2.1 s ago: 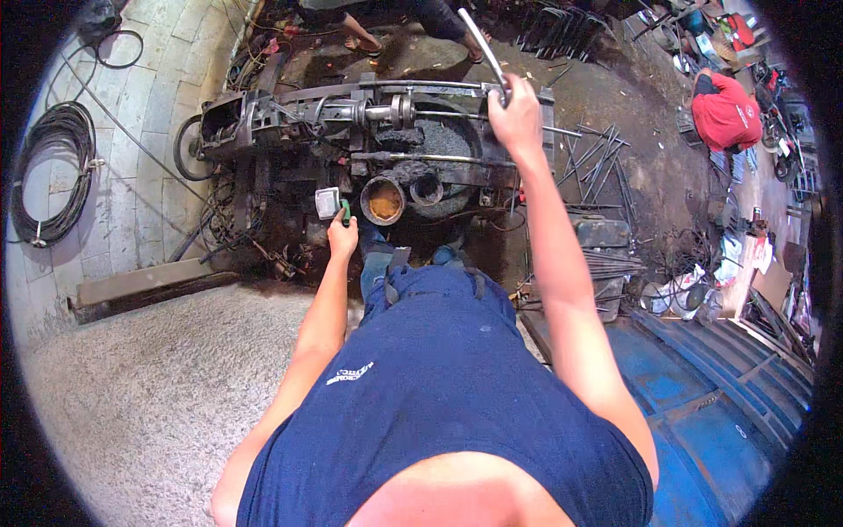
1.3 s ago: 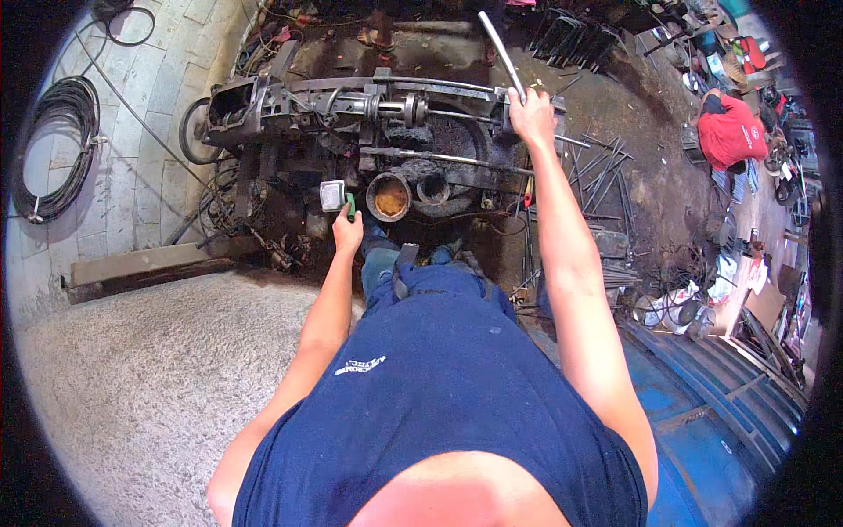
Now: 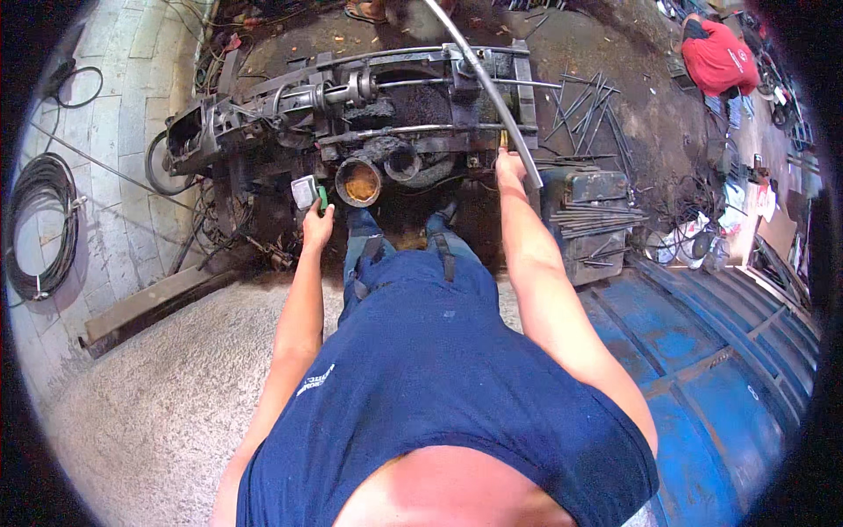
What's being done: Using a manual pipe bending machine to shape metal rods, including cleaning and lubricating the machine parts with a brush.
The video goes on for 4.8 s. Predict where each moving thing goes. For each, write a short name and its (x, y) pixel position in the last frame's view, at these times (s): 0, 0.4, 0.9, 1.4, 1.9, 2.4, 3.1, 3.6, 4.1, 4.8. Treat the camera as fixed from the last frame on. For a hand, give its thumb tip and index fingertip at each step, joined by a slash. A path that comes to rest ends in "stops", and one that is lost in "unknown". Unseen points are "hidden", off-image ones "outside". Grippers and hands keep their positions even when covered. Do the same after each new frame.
sliding vise with long steel handle: (483, 76) (483, 76) (483, 76) (483, 76) (483, 76) (483, 76) (483, 76) (483, 76) (483, 76) (467, 44)
wooden-handled brush: (503, 141) (509, 152) (406, 122) (391, 129) (390, 97) (478, 175) (507, 149) (508, 147) (501, 144) (501, 144)
right hand: (501, 148)/(507, 156) (504, 168)/(501, 172) (412, 140)/(418, 136) (404, 150)/(408, 133) (398, 126)/(405, 109) (488, 190)/(486, 185) (513, 147)/(509, 153) (518, 162)/(517, 159) (430, 152)/(433, 143) (440, 43)/(459, 17)

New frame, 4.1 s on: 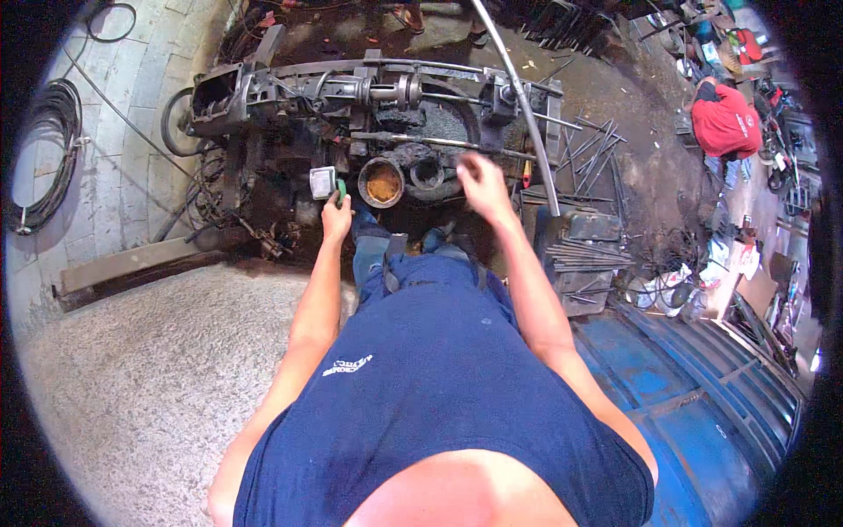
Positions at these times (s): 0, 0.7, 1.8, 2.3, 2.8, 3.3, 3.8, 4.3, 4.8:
sliding vise with long steel handle: (520, 92) (514, 74) stops
right hand: (464, 167)/(466, 159) (494, 68)/(515, 49) (502, 64)/(510, 63) stops

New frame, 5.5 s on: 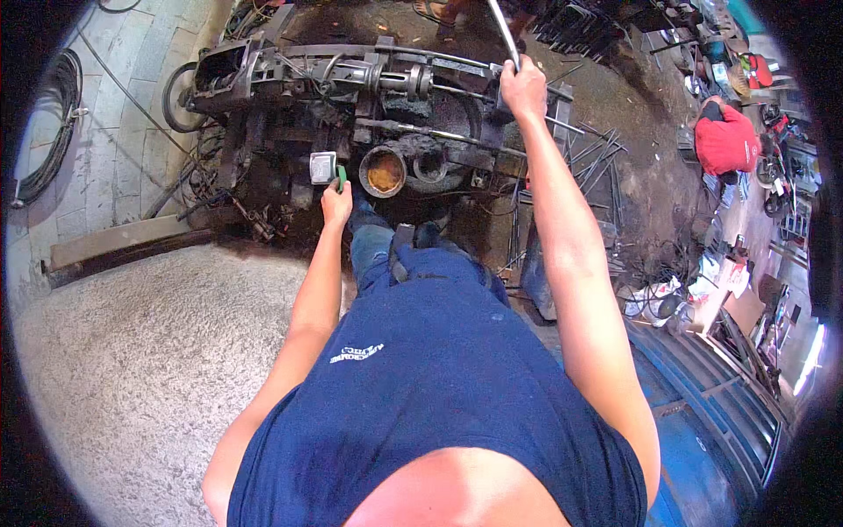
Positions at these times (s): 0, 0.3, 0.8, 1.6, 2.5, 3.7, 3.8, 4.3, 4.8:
sliding vise with long steel handle: (520, 75) (522, 75) (527, 77) (519, 73) (519, 77) (520, 100) (517, 98) (530, 104) (533, 102)
green switch lever: (341, 175) (343, 177) (352, 189) stops
slotted steel spindle with round head: (403, 80) (403, 80) (403, 80) (403, 80) (405, 81) (403, 84) (402, 83) (419, 80) (422, 82)
left hand: (346, 180)/(338, 178) (345, 187)/(346, 193) (357, 199)/(352, 196) (347, 176)/(344, 174) (383, 84)/(391, 69) (380, 96)/(391, 77) (380, 96)/(391, 76) (392, 60)/(385, 46) (407, 89)/(396, 78)
right hand: (511, 62)/(519, 63) (512, 62)/(521, 63) (512, 62)/(525, 62) (505, 63)/(520, 56) (507, 66)/(520, 57) (487, 109)/(516, 111) (488, 108)/(515, 108) (500, 115)/(527, 114) (503, 114)/(529, 111)

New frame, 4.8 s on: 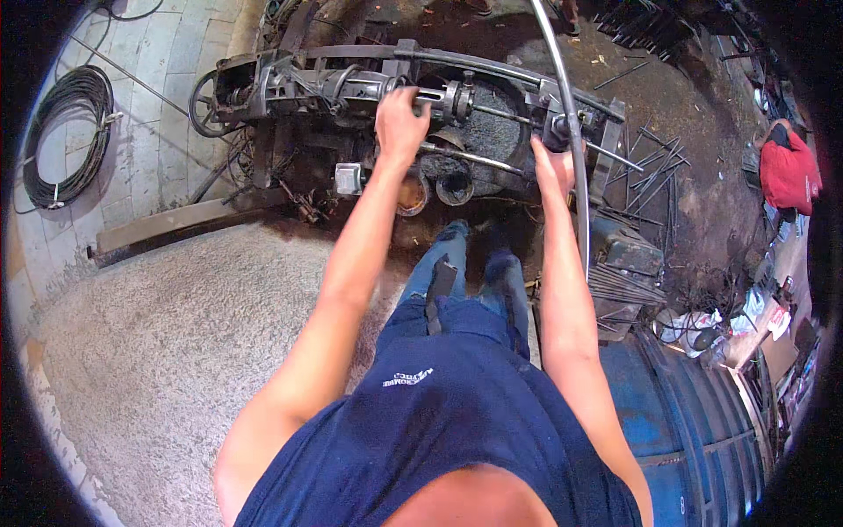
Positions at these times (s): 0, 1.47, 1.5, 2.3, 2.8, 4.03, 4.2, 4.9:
sliding vise with long steel handle: (573, 125) (586, 128) (586, 125) (578, 122) (588, 129) (600, 135) stops
left hand: (427, 104)/(415, 93) (395, 104)/(399, 109) (395, 104)/(400, 111) (405, 106)/(419, 87) (404, 108)/(425, 88) (408, 88)/(421, 93) (412, 84)/(417, 87) (414, 82)/(416, 88)

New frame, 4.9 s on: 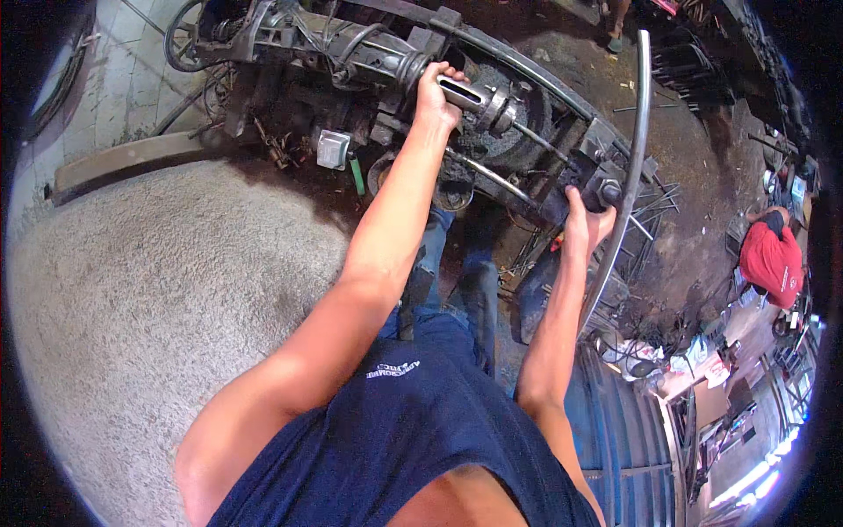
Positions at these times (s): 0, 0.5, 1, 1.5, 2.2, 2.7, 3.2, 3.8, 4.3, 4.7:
sliding vise with long steel handle: (628, 196) (631, 194) (634, 197) (629, 194) (636, 194) (633, 195) (660, 225) (651, 216) (649, 214) (645, 210)
slotted steel spindle with round head: (472, 100) (471, 98) (471, 99) (472, 99) (474, 101) (472, 99) (512, 118) (500, 116) (494, 113) (491, 111)
left hand: (444, 61)/(444, 70) (445, 62)/(446, 71) (446, 60)/(452, 68) (443, 60)/(441, 71) (448, 64)/(447, 77) (441, 61)/(439, 75) (489, 80)/(485, 92) (468, 75)/(466, 85) (467, 75)/(464, 85) (458, 71)/(456, 82)
right hand: (571, 186)/(600, 188) (573, 186)/(604, 185) (574, 189)/(605, 198) (572, 181)/(599, 187) (576, 185)/(596, 190) (571, 186)/(595, 190) (601, 209)/(623, 220) (592, 202)/(617, 205) (591, 202)/(616, 207) (585, 199)/(615, 201)

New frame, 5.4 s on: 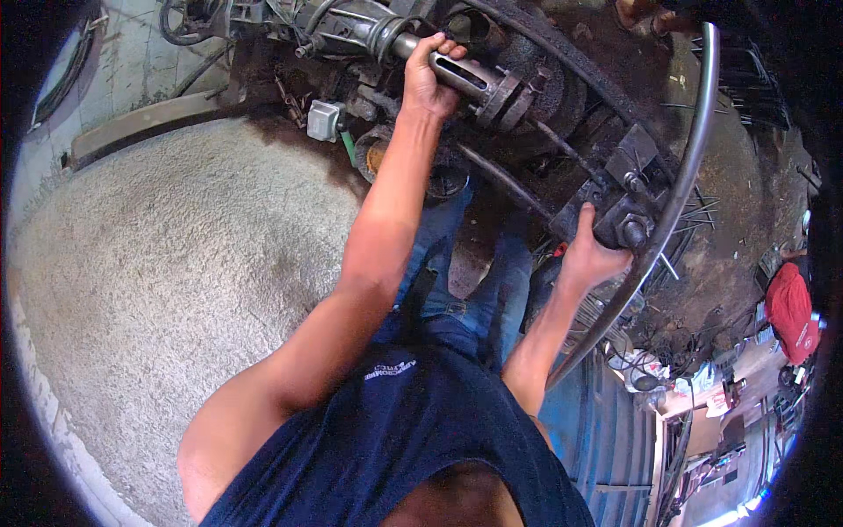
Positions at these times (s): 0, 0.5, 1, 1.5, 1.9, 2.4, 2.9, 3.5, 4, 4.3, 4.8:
sliding vise with long steel handle: (657, 237) (656, 234) (655, 235) (658, 238) (655, 231) (649, 234) (649, 233) (650, 243) (656, 199) stops
green switch lever: (349, 148) (349, 148) (349, 148) (349, 148) (349, 148) (349, 148) (349, 148) (349, 148) (343, 132) stops
left hand: (439, 33)/(437, 47) (435, 33)/(433, 46) (435, 33)/(432, 45) (441, 32)/(436, 43) (438, 31)/(434, 41) (400, 90)/(427, 91) (341, 123)/(354, 125) (360, 133)/(374, 137) (349, 116)/(352, 124) stops
right hand: (591, 201)/(618, 210) (589, 201)/(614, 211) (585, 200)/(610, 209) (594, 202)/(616, 208) (588, 200)/(614, 205) (565, 227)/(619, 241) (546, 273)/(574, 254) (589, 318)/(618, 303) (635, 206)/(675, 206) (644, 213)/(670, 210) (645, 215)/(666, 210)

